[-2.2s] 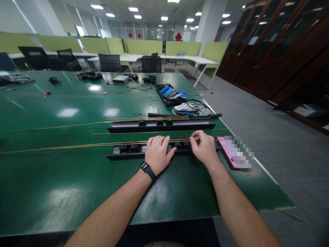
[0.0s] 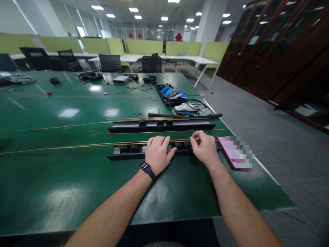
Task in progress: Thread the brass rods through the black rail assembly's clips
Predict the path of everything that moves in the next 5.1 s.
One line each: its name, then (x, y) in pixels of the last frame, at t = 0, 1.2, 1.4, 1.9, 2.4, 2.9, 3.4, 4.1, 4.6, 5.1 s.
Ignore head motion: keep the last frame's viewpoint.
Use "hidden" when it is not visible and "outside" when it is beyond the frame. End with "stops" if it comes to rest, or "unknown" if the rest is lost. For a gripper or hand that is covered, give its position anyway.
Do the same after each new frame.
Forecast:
long thin brass rod: (150, 141) (151, 142) (151, 141) (152, 141) (153, 141) (154, 141) (154, 141) (156, 141) stops

